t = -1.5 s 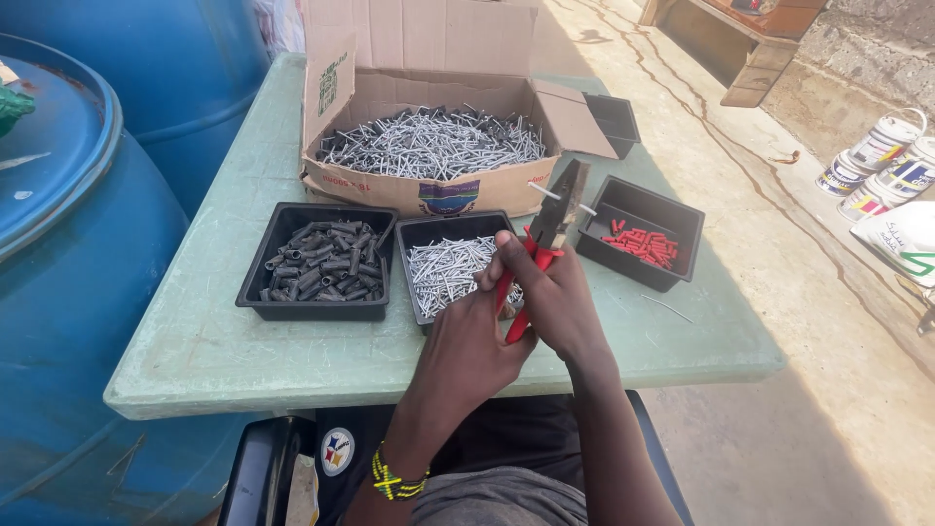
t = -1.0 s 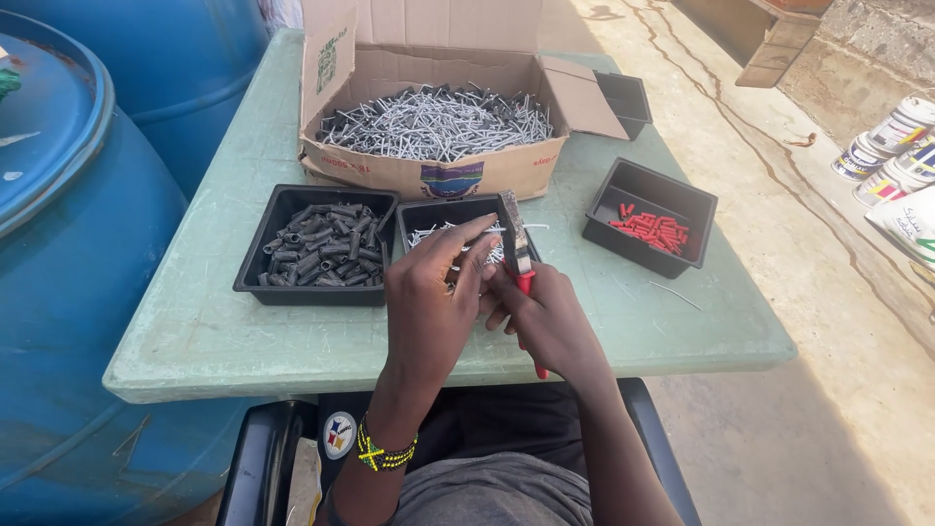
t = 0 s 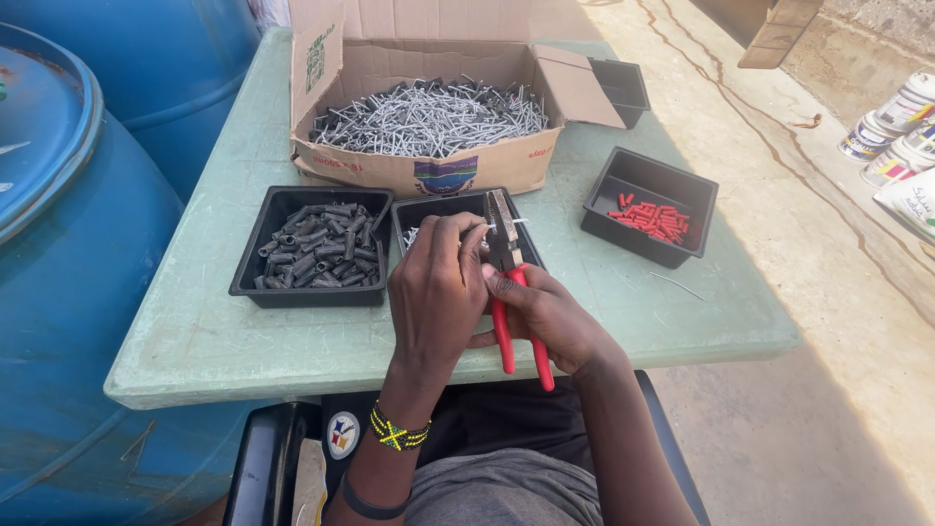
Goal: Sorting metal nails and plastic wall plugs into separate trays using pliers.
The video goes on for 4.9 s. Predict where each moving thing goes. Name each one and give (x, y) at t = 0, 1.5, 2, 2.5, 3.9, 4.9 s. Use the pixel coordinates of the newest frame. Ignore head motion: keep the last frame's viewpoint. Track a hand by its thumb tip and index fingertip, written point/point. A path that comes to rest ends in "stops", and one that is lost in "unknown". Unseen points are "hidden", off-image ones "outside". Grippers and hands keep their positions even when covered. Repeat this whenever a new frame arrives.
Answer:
red-handled pliers: (513, 273) (502, 263) (530, 283) (534, 287) (524, 288) (509, 287)
left hand: (480, 226)/(482, 225) (438, 189)/(448, 247) (435, 159)/(436, 191) (403, 79)/(418, 75) (489, 78)/(492, 75) (314, 166)/(323, 170)
right hand: (472, 272)/(460, 281) (476, 251)/(437, 258) (526, 303)/(457, 258) (518, 304)/(465, 263) (504, 302)/(458, 283) (485, 295)/(447, 288)

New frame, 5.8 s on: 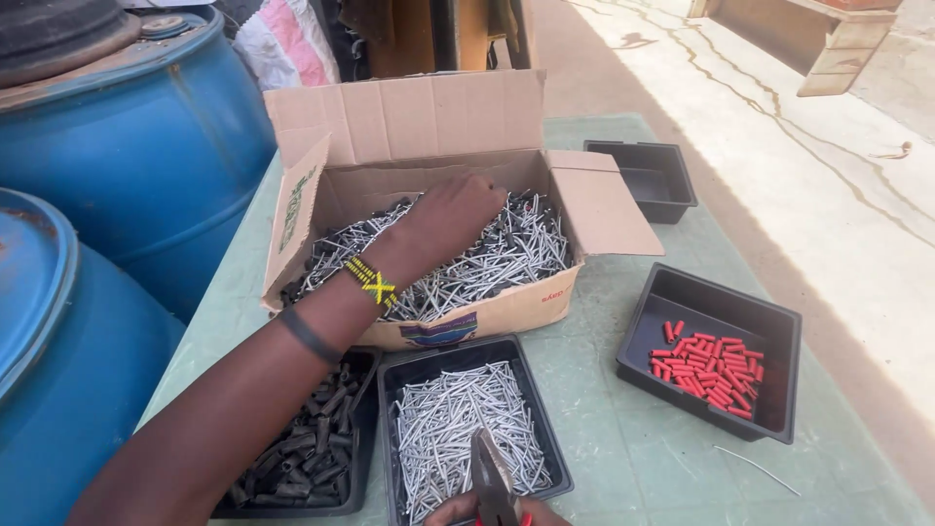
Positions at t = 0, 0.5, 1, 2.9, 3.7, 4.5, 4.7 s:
red-handled pliers: hidden hidden (499, 504) hidden (501, 516) outside outside
red plastic wall plug: hidden hidden hidden hidden (546, 233) (722, 329) hidden
left hand: (465, 212)/(481, 216) (477, 212)/(477, 208) (338, 331)/(320, 337) (461, 233)/(469, 241) (534, 222)/(537, 225) (459, 266)/(467, 251) (465, 253)/(464, 252)

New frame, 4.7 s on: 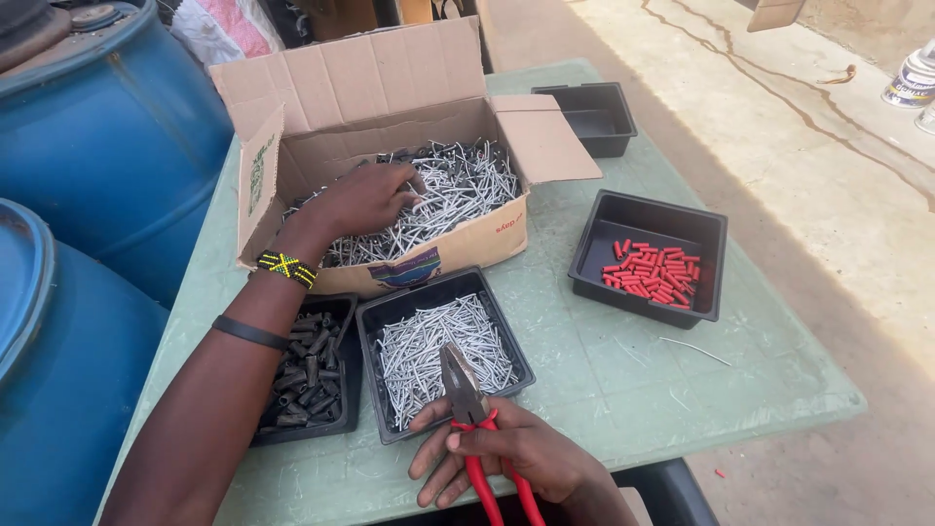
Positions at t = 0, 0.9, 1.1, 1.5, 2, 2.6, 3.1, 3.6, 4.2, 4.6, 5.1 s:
red-handled pliers: (472, 424) (480, 439) (480, 435) (482, 454) (473, 461) (458, 472) (437, 498) outside outside (418, 506) (490, 431)
silver metal nail: hidden (397, 179) (379, 285) (353, 434) (376, 441) (387, 437) (335, 455) (334, 473) (344, 483) (386, 463) (485, 365)
left hand: (419, 198)/(419, 198) (381, 169)/(388, 162) (348, 285)/(350, 284) (322, 448)/(333, 436) (349, 451)/(351, 442) (364, 446)/(372, 432) (318, 466)/(323, 454) (308, 488)/(319, 480) (309, 510)/(329, 499) (362, 470)/(370, 464) (400, 481)/(428, 471)
right hand: (443, 438)/(412, 432) (448, 448)/(416, 435) (450, 449)/(417, 433) (455, 458)/(417, 437) (443, 466)/(403, 442) (422, 468)/(384, 437) (396, 502)/(370, 449) outside/(343, 504) outside/(342, 504) outside/(373, 502) (450, 444)/(429, 367)

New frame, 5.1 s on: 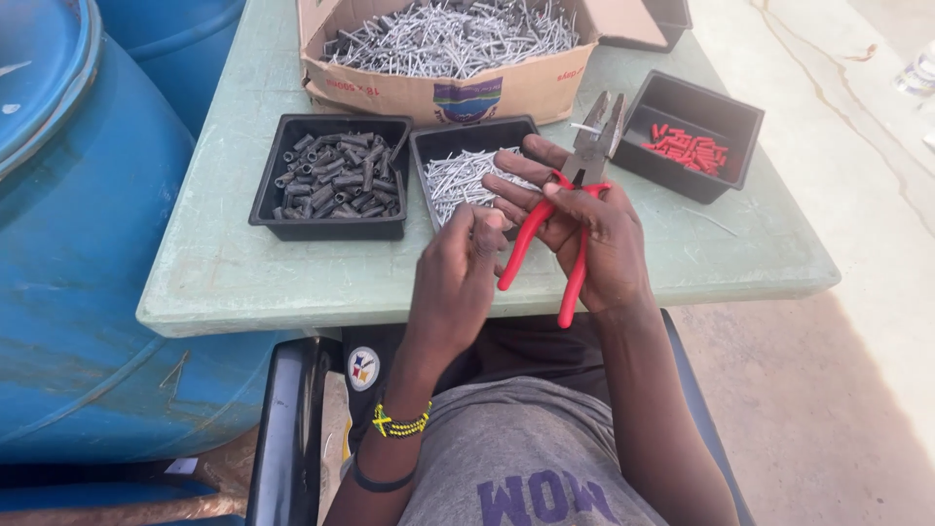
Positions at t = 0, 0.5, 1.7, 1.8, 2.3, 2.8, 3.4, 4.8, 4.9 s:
red-handled pliers: (576, 193) (536, 171) (507, 201) (508, 201) (499, 203) (509, 203) (513, 208) (505, 216) (509, 214)
silver metal nail: (587, 129) (529, 108) (502, 141) (503, 139) (486, 139) (484, 138) (480, 158) (475, 165) hidden
left hand: (497, 218)/(504, 237) (498, 213)/(518, 250) (486, 205)/(506, 218) (486, 209)/(504, 225) (473, 197)/(493, 233) (484, 207)/(499, 223) (480, 162)/(471, 149) (447, 141)/(459, 190) (440, 124)/(453, 185)
right hand: (547, 190)/(522, 141) (487, 183)/(475, 179) (500, 214)/(477, 235) (496, 211)/(476, 233) (474, 204)/(460, 229) (490, 217)/(478, 245) (489, 211)/(480, 239) (493, 216)/(467, 227) (495, 212)/(466, 224)

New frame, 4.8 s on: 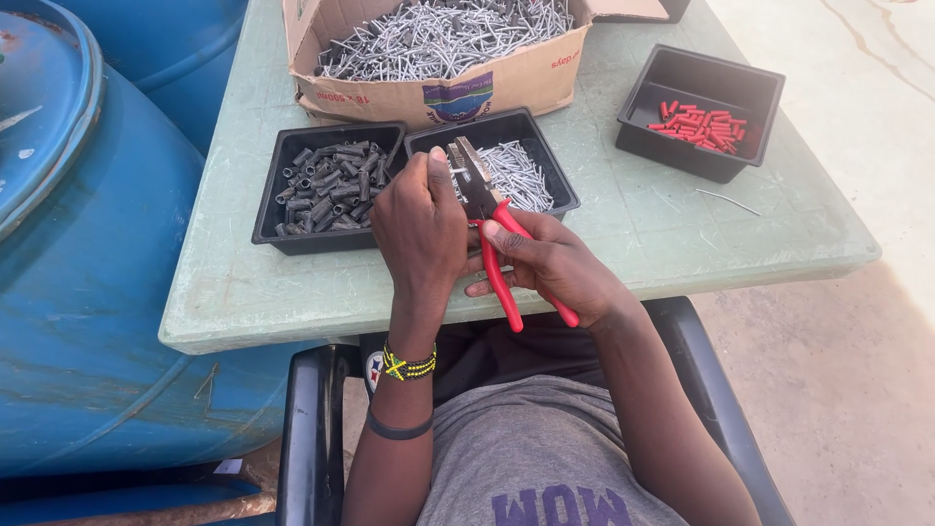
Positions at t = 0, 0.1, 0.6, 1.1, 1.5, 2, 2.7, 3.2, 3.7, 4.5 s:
red-handled pliers: (492, 221) (495, 219) (532, 196) (539, 189) (538, 186) (536, 193) (527, 199) (518, 204) (509, 206) (498, 207)
silver metal nail: hidden hidden hidden hidden hidden hidden hidden (490, 125) (466, 158) (467, 164)
left hand: (426, 149)/(445, 197) (417, 133)/(438, 192) (450, 100)/(451, 143) (484, 40)/(487, 37) (459, 22)/(481, 6) (444, 9)/outside (464, 4)/(477, 4) (463, 127)/(459, 123) (446, 168)/(447, 164) (437, 177)/(446, 174)
right hand: (477, 223)/(456, 234) (478, 219)/(454, 232) (538, 182)/(481, 179) (544, 177)/(493, 170) (540, 179)/(498, 170) (534, 181)/(492, 175) (529, 189)/(485, 180) (509, 201)/(485, 187) (497, 207)/(478, 188) (474, 226)/(470, 216)

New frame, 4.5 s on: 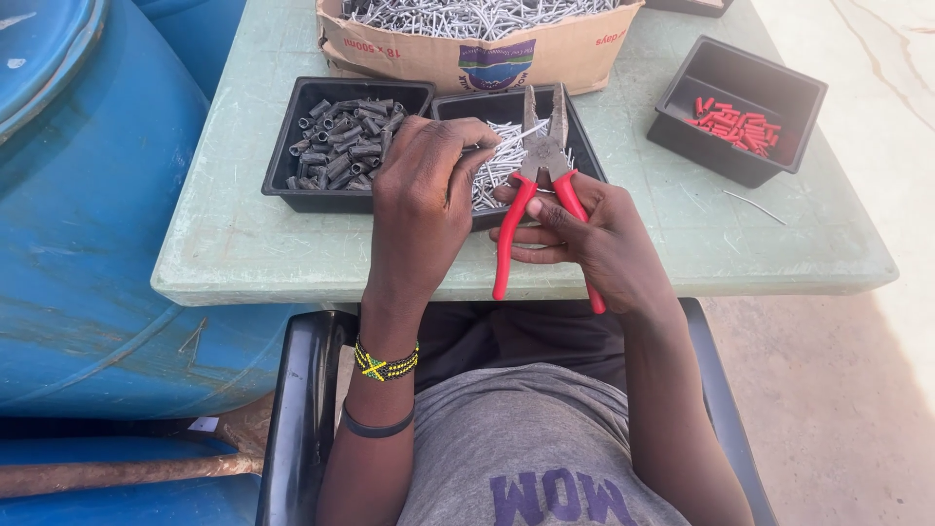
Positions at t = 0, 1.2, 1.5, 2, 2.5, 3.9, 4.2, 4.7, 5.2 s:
red-handled pliers: (545, 184) (570, 181) (585, 153) (575, 158) (554, 181) (553, 180) (550, 182) (542, 181) (576, 165)
silver metal nail: (523, 133) (552, 119) (596, 63) (580, 89) (575, 110) (539, 123) (530, 123) (518, 122) (503, 105)
left hand: (487, 143)/(499, 140) (499, 170)/(482, 160) (511, 181)/(515, 168) (645, 334)/(651, 265) (622, 339)/(599, 291) (542, 112)/(540, 122) (526, 104)/(526, 115) (508, 95)/(494, 139) (496, 82)/(491, 110)
right hand: (519, 201)/(511, 190) (554, 174)/(529, 191) (578, 158)/(522, 135) (539, 176)/(534, 174) (538, 180)/(529, 189) (537, 176)/(490, 181) (536, 178)/(491, 183) (536, 213)/(513, 183) (570, 181)/(537, 138)

